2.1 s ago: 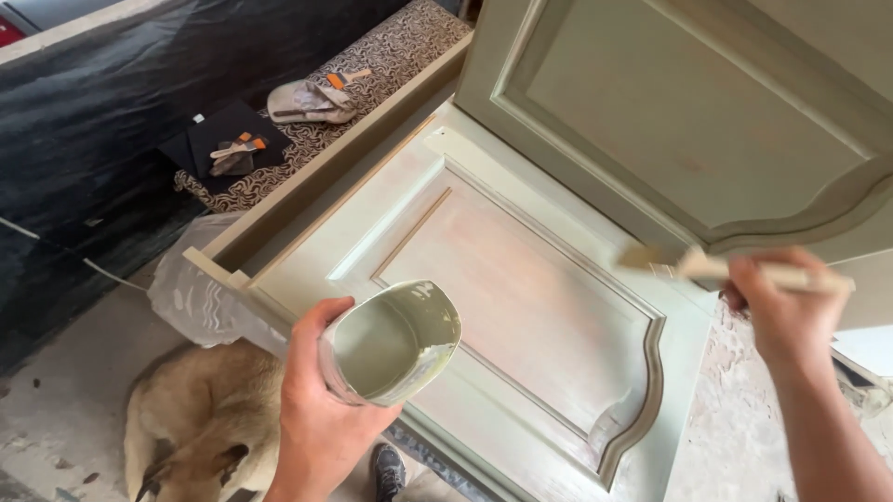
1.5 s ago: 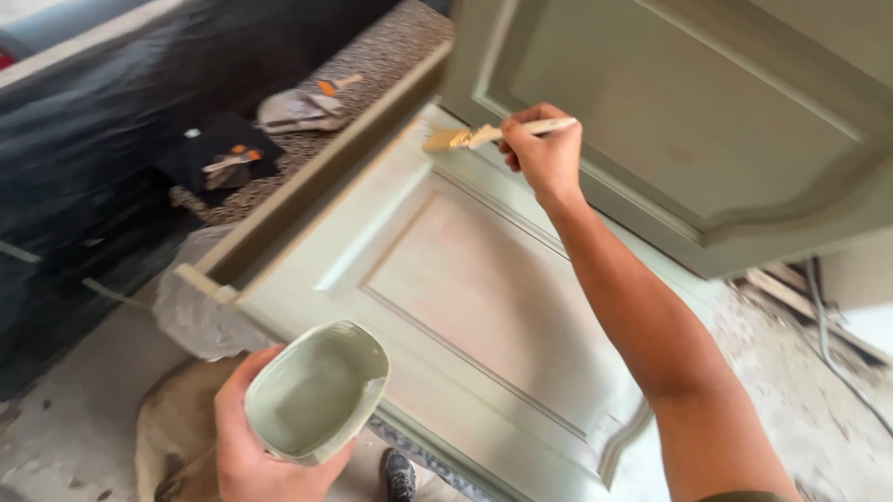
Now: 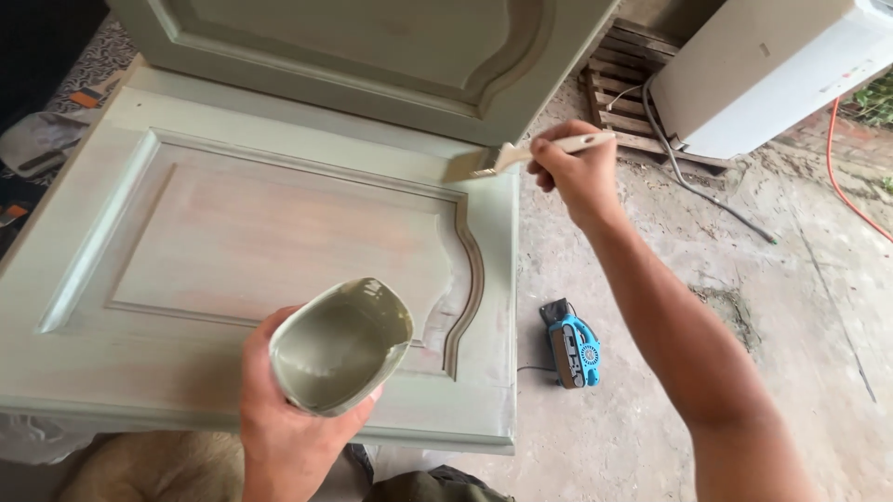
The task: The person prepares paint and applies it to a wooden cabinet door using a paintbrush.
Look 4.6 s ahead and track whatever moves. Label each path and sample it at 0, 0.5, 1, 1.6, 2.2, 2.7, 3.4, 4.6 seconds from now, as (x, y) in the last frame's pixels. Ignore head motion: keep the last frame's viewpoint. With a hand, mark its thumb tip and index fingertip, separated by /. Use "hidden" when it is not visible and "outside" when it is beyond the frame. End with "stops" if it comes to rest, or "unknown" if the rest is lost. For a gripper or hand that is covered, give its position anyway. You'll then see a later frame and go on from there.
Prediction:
cut plastic paint container: (340, 347) (369, 341) (352, 343) (317, 346) (234, 391) (38, 426) (75, 420) (264, 423)
wide paintbrush with white handle: (519, 156) (561, 178) (603, 188) (599, 206) (353, 111) (176, 139) (266, 165) (475, 190)
left hand: (382, 387)/(298, 313) (403, 381)/(330, 305) (393, 382)/(307, 303) (364, 383)/(271, 304) (277, 419)/(153, 365) (101, 446)/outside (151, 452)/outside (322, 455)/(202, 391)
right hand: (534, 147)/(535, 146) (583, 168)/(582, 164) (618, 178)/(620, 175) (622, 202)/(623, 199) (373, 97)/(377, 97) (196, 144)/(180, 135) (287, 166)/(277, 164) (485, 187)/(473, 188)

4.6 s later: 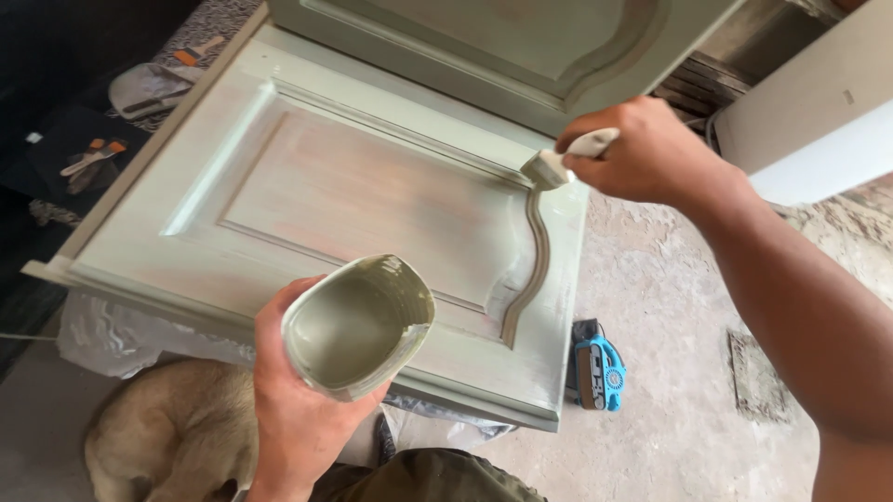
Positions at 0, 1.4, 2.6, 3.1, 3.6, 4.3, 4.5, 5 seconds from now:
cut plastic paint container: (357, 326) (283, 267) (92, 274) (54, 267) (49, 272) (50, 289) (37, 283) (20, 291)
wide paintbrush with white handle: (564, 162) (282, 206) (315, 87) (294, 123) (250, 208) (241, 72) (209, 105) (154, 158)
left hand: (399, 368)/(313, 285) (298, 314)/(225, 235) (150, 312)/(11, 265) (116, 308)/outside (115, 311)/outside (106, 329)/outside (102, 322)/outside (87, 332)/outside
right hand: (575, 159)/(561, 160) (274, 214)/(297, 207) (322, 95)/(335, 87) (299, 134)/(307, 125) (257, 209)/(266, 205) (232, 61)/(252, 62) (198, 97)/(224, 102) (140, 140)/(150, 144)

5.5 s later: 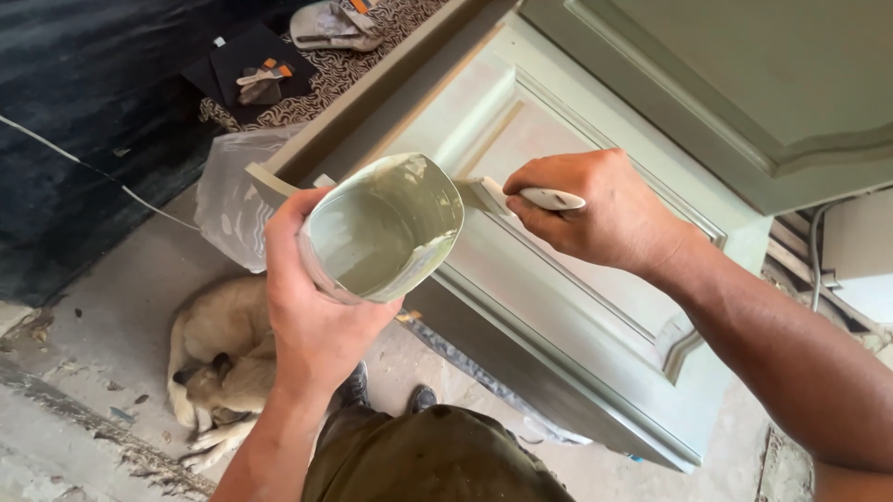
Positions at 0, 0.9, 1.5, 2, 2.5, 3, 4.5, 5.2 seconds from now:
cut plastic paint container: (381, 229) (439, 300) (377, 303) (363, 298) (411, 294) (344, 256) (290, 210) (289, 169)
wide paintbrush with white handle: (508, 199) (732, 372) (555, 150) (557, 209) (719, 333) (568, 65) (432, 182) outside
left hand: (414, 279)/(327, 195) (481, 345)/(393, 279) (431, 338)/(318, 280) (415, 337)/(304, 277) (454, 336)/(360, 270) (391, 294)/(290, 219) (343, 250)/(235, 174) (323, 207)/(235, 124)
right hand: (512, 198)/(513, 204) (747, 385)/(738, 371) (575, 138)/(571, 134) (561, 209)/(558, 205) (742, 346)/(726, 326) (580, 60)/(574, 61) (441, 204)/(432, 212) outside

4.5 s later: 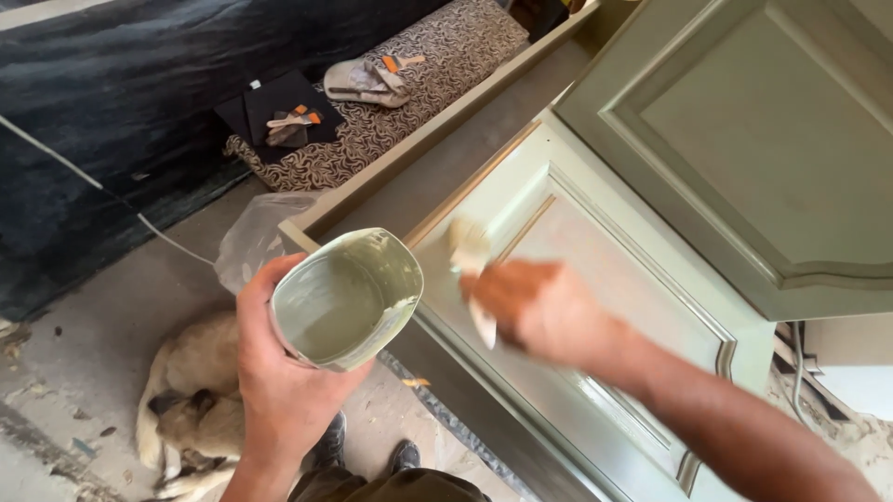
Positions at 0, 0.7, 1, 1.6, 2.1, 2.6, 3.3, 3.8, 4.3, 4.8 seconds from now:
cut plastic paint container: (346, 298) (344, 252) (327, 251) (309, 246) (281, 275) (304, 328) (330, 189) (327, 181) (353, 185) (356, 138)
wide paintbrush with white handle: (474, 273) (553, 58) (533, 64) (465, 125) (560, 102) (588, 111) (514, 120) (489, 131) (536, 53) (525, 90)
left hand: (390, 340)/(301, 261) (371, 291)/(300, 205) (354, 284)/(281, 203) (337, 286)/(260, 198) (325, 325)/(211, 256) (356, 374)/(237, 312) (357, 231)/(279, 148) (358, 225)/(281, 138) (375, 224)/(309, 139) (359, 184)/(329, 90)
right hand: (481, 295)/(472, 302) (534, 24)/(568, 32) (516, 36)/(545, 34) (443, 115)/(463, 115) (578, 94)/(585, 93) (618, 59)/(633, 114) (512, 73)/(527, 102) (479, 100)/(487, 116) (530, 20)/(546, 32) (522, 66)/(537, 75)

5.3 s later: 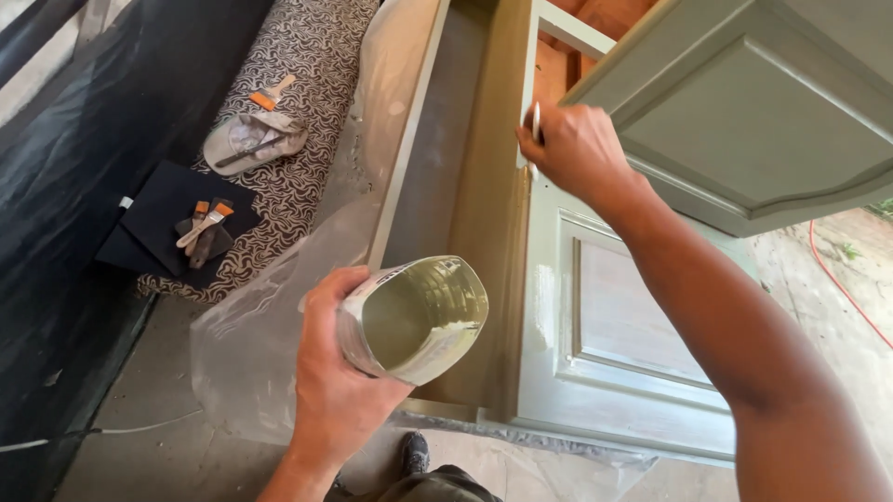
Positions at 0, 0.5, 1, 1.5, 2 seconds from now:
cut plastic paint container: (412, 319) (400, 326) (426, 307) (442, 315) (467, 307)
wide paintbrush with white handle: (534, 145) (534, 167) (650, 227) (493, 305) (533, 293)
left hand: (428, 367)/(366, 276) (407, 374)/(351, 280) (416, 357)/(384, 273) (433, 363)/(407, 276) (453, 345)/(432, 271)
right hand: (527, 130)/(544, 137) (531, 155)/(547, 168) (749, 168)/(732, 184) (484, 303)/(498, 306) (534, 307)/(554, 312)

